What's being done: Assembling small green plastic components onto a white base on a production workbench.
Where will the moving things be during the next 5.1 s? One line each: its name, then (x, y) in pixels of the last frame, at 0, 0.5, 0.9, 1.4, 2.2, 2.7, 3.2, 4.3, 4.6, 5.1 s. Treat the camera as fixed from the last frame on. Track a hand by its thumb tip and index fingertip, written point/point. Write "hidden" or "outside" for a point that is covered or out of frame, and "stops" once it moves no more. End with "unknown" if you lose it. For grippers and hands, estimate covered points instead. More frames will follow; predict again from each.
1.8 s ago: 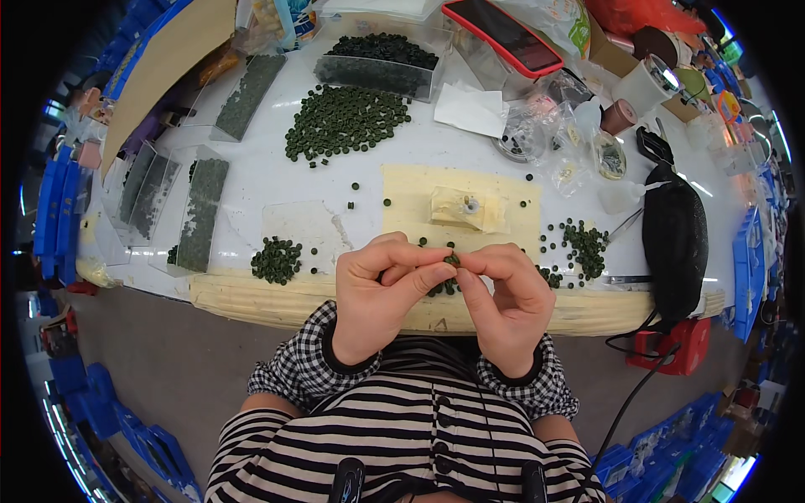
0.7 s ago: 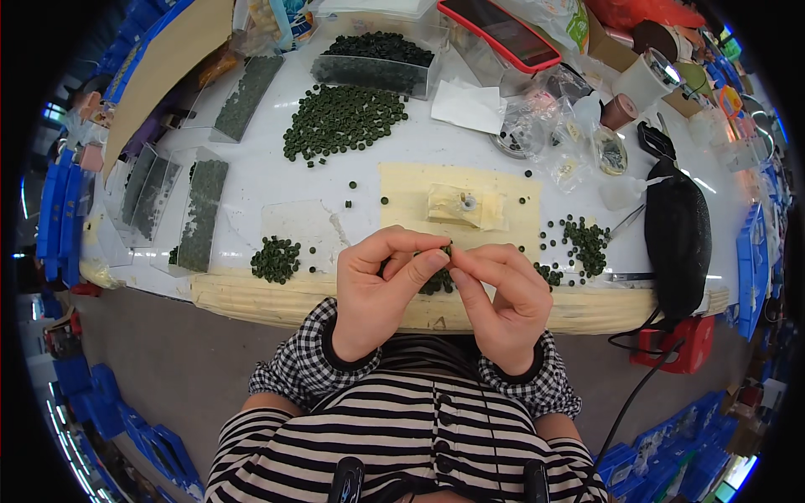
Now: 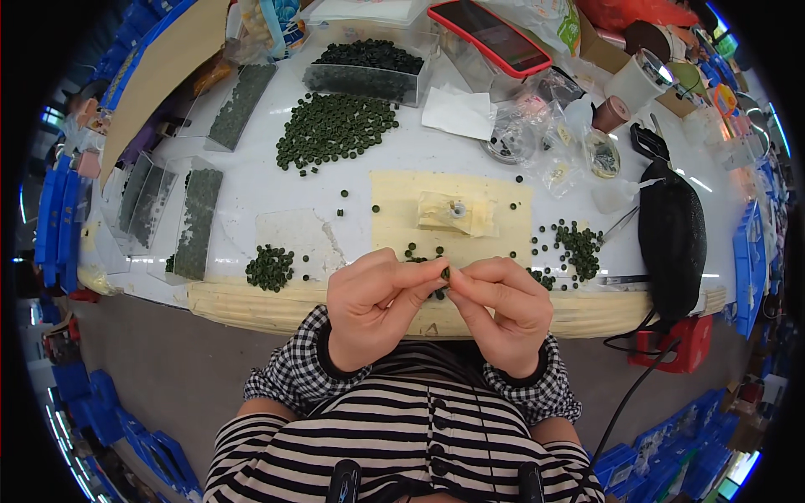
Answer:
small dark green plastic wheel: (445, 273) (449, 280) (469, 280) (467, 280) (457, 270) (452, 271) (465, 280) stops
left hand: (433, 281)/(441, 259) (441, 290)/(449, 266) (457, 291)/(468, 266) (454, 289)/(467, 261) (446, 282)/(454, 256) (444, 281)/(452, 256) (453, 293)/(460, 268) unknown
right hand: (451, 295)/(449, 272) (460, 298)/(454, 280) (476, 301)/(472, 278) (481, 297)/(476, 278) (472, 291)/(468, 268) (509, 235)/(514, 225) (512, 98)/(557, 46) (505, 85)/(550, 32) (505, 85)/(548, 33) (516, 82)/(541, 31)

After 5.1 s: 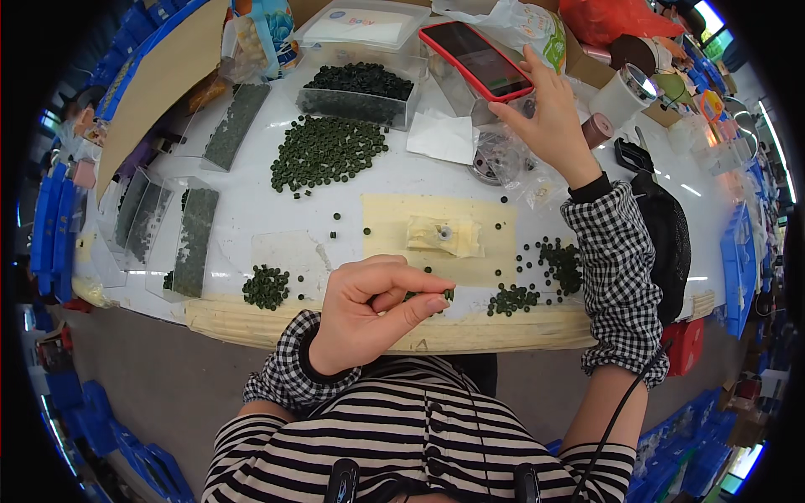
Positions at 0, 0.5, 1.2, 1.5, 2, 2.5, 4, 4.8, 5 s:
small dark green plastic wheel: (449, 296) (449, 295) (447, 295) (447, 296) (432, 274) (442, 271) (407, 254) (421, 271) (422, 272)
thin glue applicator pin: (440, 230) (440, 230) (440, 230) (440, 230) (440, 230) (440, 230) hidden (443, 256) (441, 255)
left hand: (439, 305)/(446, 282) (440, 304)/(449, 282) (437, 304)/(446, 282) (437, 305)/(446, 284) (424, 286)/(429, 260) (428, 283)/(436, 259) (396, 258)/(415, 250) (408, 272)/(427, 266) (409, 271)/(429, 263)
right hand: (501, 104)/(526, 53) (542, 87)/(534, 65) (544, 83)/(533, 58) (545, 85)/(533, 59) (495, 243)/(479, 226) (469, 301)/(449, 270) (452, 231)/(453, 217) (457, 248)/(454, 243) (456, 249)/(452, 244)

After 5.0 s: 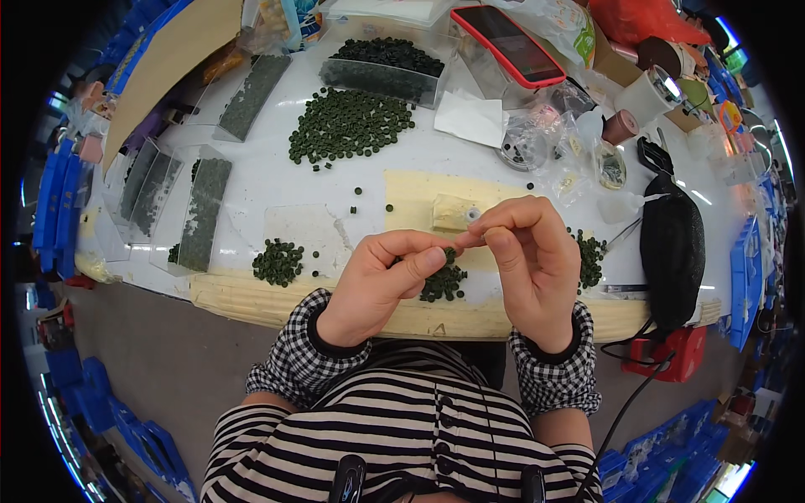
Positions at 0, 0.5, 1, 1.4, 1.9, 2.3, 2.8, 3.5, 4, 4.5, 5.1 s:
thin glue applicator pin: (475, 235) (489, 204) (477, 203) stops
left hand: (436, 251)/(456, 244) (436, 246)/(452, 247) (434, 242)/(449, 240) (430, 241)/(447, 237) (433, 241)/(448, 239) (438, 242)/(453, 240) (445, 259)/(452, 235) (440, 260)/(449, 238) (435, 264)/(442, 244) (426, 281)/(428, 267) (393, 240)/(410, 224)
right hand: (491, 229)/(486, 224) (505, 199)/(512, 198) (483, 210)/(488, 196) (489, 492)/(460, 483) outside outside (476, 286)/(471, 255) (465, 284)/(458, 251) (462, 285)/(456, 253) (496, 275)/(496, 247) (534, 261)/(537, 241)

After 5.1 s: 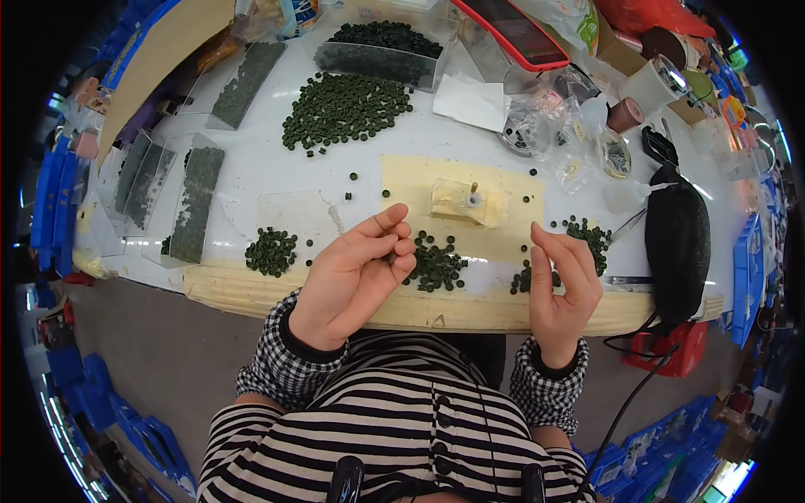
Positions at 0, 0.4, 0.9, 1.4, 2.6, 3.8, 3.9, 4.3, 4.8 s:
small dark green plastic wheel: hidden hidden hidden (456, 258) (473, 283) (463, 272) (464, 271) (462, 265) (460, 265)
small dark green plastic disc: hidden hidden hidden (513, 257) (479, 283) (469, 269) (468, 268) (464, 265) (462, 265)
left hand: (388, 227)/(407, 210) (367, 210)/(395, 225) (406, 241)/(428, 232) (442, 258)/(462, 245) (464, 290)/(476, 275) (446, 280)/(458, 258) (446, 277)/(458, 257) (447, 277)/(457, 255) (444, 277)/(453, 251)
right hand: (537, 249)/(540, 229) (538, 256)/(543, 252) (531, 254)/(538, 253) (514, 263)/(523, 259) (482, 287)/(490, 279) (469, 281)/(469, 268) (469, 281)/(469, 268) (466, 285)/(469, 270) (465, 287)/(467, 264)

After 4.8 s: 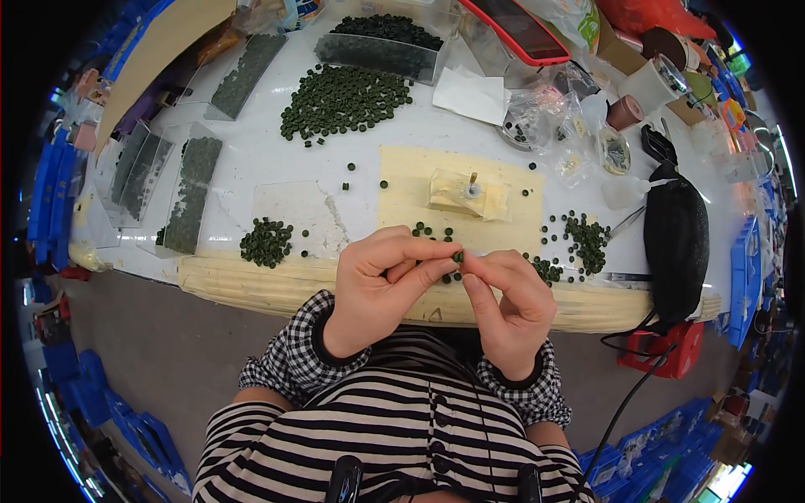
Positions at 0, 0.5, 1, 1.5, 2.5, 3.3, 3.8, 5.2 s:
small dark green plastic disc: hidden hidden hidden hidden hidden (525, 243) (492, 262) (456, 264)
left hand: (441, 269)/(451, 243) (443, 269)/(454, 248) (443, 268)/(453, 245) (446, 268)/(456, 247) (382, 223)/(403, 200) (421, 242)/(452, 233) (430, 261)/(453, 241) (436, 258)/(453, 256)
right hand: (463, 280)/(465, 255) (461, 284)/(461, 258) (462, 284)/(465, 258) (461, 284)/(463, 259) (524, 258)/(532, 255) (529, 252)/(535, 249) (493, 275)/(496, 260) (456, 276)/(465, 265)

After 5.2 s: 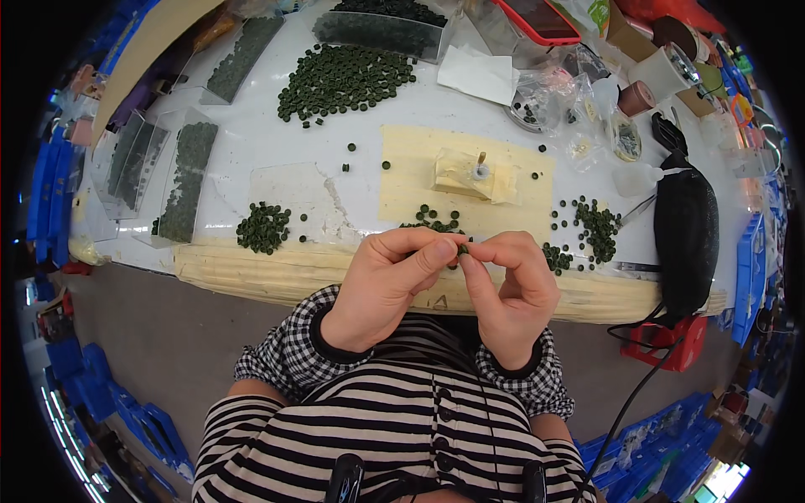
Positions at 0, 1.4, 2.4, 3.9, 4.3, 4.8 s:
small dark green plastic wheel: hidden hidden hidden hidden (406, 219) (450, 252)
left hand: (442, 243)/(459, 241) (452, 261)/(462, 237) (452, 268)/(462, 244) (358, 199)/(392, 197) (393, 213)/(426, 197) (431, 242)/(455, 242)
right hand: (463, 262)/(473, 250) (465, 273)/(470, 252) (467, 275)/(469, 253) (531, 238)/(539, 239) (523, 246)/(530, 243) (521, 253)/(532, 248)

